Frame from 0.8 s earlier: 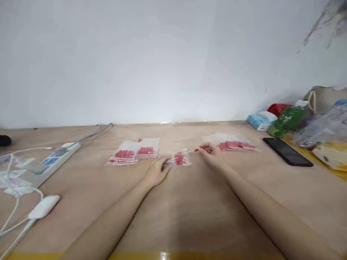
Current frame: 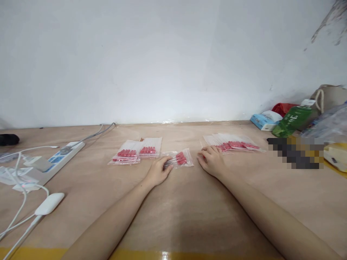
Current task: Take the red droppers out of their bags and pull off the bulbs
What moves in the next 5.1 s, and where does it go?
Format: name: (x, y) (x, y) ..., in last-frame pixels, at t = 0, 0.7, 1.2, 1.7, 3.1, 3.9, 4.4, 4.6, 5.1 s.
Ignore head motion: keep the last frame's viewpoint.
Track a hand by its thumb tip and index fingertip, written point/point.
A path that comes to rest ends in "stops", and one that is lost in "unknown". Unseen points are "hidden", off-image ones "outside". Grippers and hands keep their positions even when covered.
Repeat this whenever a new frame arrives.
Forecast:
clear zip bag: (179, 159) (178, 166) (179, 164) (173, 160) (178, 169) (178, 169) (179, 165) stops
bunch of red-bulb droppers: hidden hidden (187, 159) (202, 139) (197, 152) stops
bunch of red-bulb droppers: hidden hidden hidden hidden (181, 171) (194, 164) (216, 141) (210, 146) (203, 150)
left hand: (172, 165)/(174, 159) (172, 171)/(175, 161) (171, 171)/(174, 162) (168, 167)/(168, 159) (173, 176)/(178, 160) (172, 177)/(185, 174) (183, 193)/(187, 173) (179, 172)/(182, 162) (180, 173)/(183, 163)
right hand: (199, 156)/(198, 155) (186, 165)/(187, 163) (189, 158)/(188, 158) (206, 141)/(204, 138) (186, 175)/(183, 169) (197, 167)/(194, 164) (213, 141)/(215, 140) (209, 147)/(208, 146) (199, 152)/(198, 149)

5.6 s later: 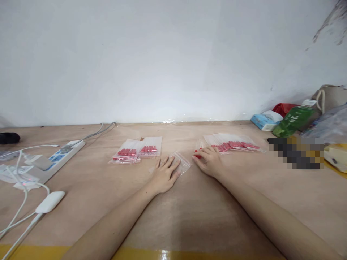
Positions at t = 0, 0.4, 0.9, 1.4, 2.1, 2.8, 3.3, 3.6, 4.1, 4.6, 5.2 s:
clear zip bag: (179, 164) (183, 172) (204, 154) (222, 138) stops
clear zip bag: hidden hidden hidden hidden (210, 143) (177, 173) (175, 176) (173, 175) (169, 174) stops
left hand: (180, 172)/(180, 160) (182, 179)/(185, 160) (176, 167)/(174, 151) (176, 169)/(176, 155) (172, 164)/(172, 151) (180, 173)/(184, 163) (180, 171)/(189, 169) (181, 171)/(186, 172) (177, 169)/(183, 168) (179, 170)/(183, 171) (174, 168)/(180, 167)
right hand: (194, 157)/(195, 156) (187, 168)/(191, 168) unknown

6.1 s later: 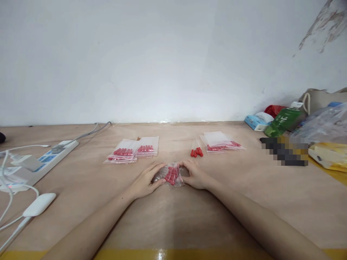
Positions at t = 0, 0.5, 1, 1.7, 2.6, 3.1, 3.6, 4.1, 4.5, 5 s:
bunch of red-bulb droppers: hidden (176, 172) (187, 165) (190, 144) (185, 151) stops
bunch of red-bulb droppers: hidden hidden (170, 178) (170, 178) (170, 178) (170, 178) (174, 174) (178, 174) (186, 174) (213, 138)
left hand: (165, 179)/(167, 165) (164, 181)/(168, 166) (164, 180)/(167, 166) (164, 180)/(167, 168) (164, 180)/(168, 168) (164, 175)/(167, 166) (163, 174)/(161, 173) (164, 176)/(167, 165) (165, 180)/(168, 165) (163, 179)/(165, 162)
right hand: (178, 179)/(176, 169) (181, 179)/(175, 172) (191, 167)/(191, 162) (190, 148)/(184, 146) (188, 166)/(188, 168) (180, 176)/(175, 175) (181, 177)/(177, 177) (184, 178)/(181, 175) (188, 179)/(184, 175) (215, 139)/(214, 136)

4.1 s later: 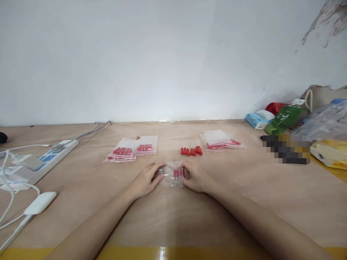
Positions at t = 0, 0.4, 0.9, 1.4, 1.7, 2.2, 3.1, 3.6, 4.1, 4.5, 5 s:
clear zip bag: (170, 174) (170, 176) (171, 173) (171, 172) (171, 173) (172, 176) (214, 137) stops
clear zip bag: hidden hidden hidden hidden hidden hidden hidden hidden (192, 156) (173, 176) (173, 176)
bunch of red-bulb droppers: (177, 173) (185, 173) (212, 137) (190, 149) stops
left hand: (163, 175)/(166, 164) (163, 178)/(167, 163) (162, 178)/(164, 160) (162, 178)/(164, 161) (162, 178)/(165, 161) (161, 180)/(165, 162) (161, 182)/(163, 160) (162, 182)/(163, 160) (160, 178)/(156, 154) (162, 180)/(164, 163) (167, 180)/(173, 171)
right hand: (183, 177)/(180, 174) (187, 178)/(183, 174) (214, 137)/(214, 135) (192, 151)/(185, 149) (184, 160)/(183, 157) (180, 168)/(183, 166) unknown

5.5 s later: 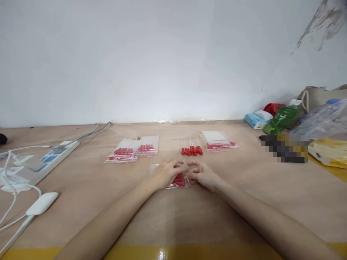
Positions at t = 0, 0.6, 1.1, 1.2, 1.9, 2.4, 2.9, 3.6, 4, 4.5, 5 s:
bunch of red-bulb droppers: hidden hidden hidden hidden hidden (179, 175) (188, 167) (221, 136) (204, 148) stops
red-bulb dropper: hidden hidden hidden hidden hidden hidden hidden (185, 174) (185, 174) (186, 174) (199, 165)
left hand: (180, 172)/(190, 170) (179, 170)/(182, 173) (179, 172)/(181, 174) (178, 171)/(181, 172) (169, 187)/(173, 168) (170, 187)/(173, 168) (170, 186)/(174, 168) (170, 187)/(173, 169) (170, 187)/(174, 171) (168, 182)/(174, 171) (168, 183)/(174, 173)
right hand: (184, 175)/(189, 165) (188, 176)/(181, 176) (188, 175)/(186, 179) (189, 178)/(187, 179) (186, 171)/(183, 174) (182, 178)/(183, 178) (189, 169)/(188, 169) (226, 137)/(226, 134) (205, 149)/(201, 147) (196, 166)/(195, 167) (204, 165)/(204, 165)

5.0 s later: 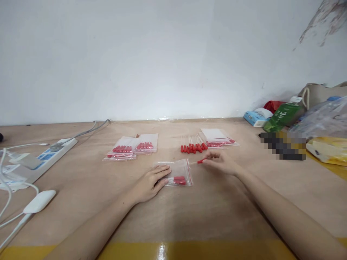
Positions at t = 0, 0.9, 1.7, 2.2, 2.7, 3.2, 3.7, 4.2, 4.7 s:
red-bulb dropper: (198, 162) (206, 146) (206, 146) (206, 146) hidden hidden hidden hidden hidden
bunch of red-bulb droppers: (177, 180) (177, 180) (179, 176) (191, 170) (216, 142) (199, 146) (198, 145) (194, 142) (195, 145)
left hand: (167, 181)/(173, 170) (168, 181)/(174, 171) (170, 181)/(175, 168) (169, 183)/(176, 169) (166, 183)/(176, 177) (169, 186)/(175, 173) (169, 187)/(175, 173) stops
right hand: (203, 162)/(203, 162) (201, 159)/(201, 161) (185, 179)/(184, 176) (193, 174)/(192, 170) (223, 140)/(219, 137) (202, 147)/(195, 141) (201, 147)/(194, 147) (196, 143)/(189, 141) (185, 155)/(188, 156)

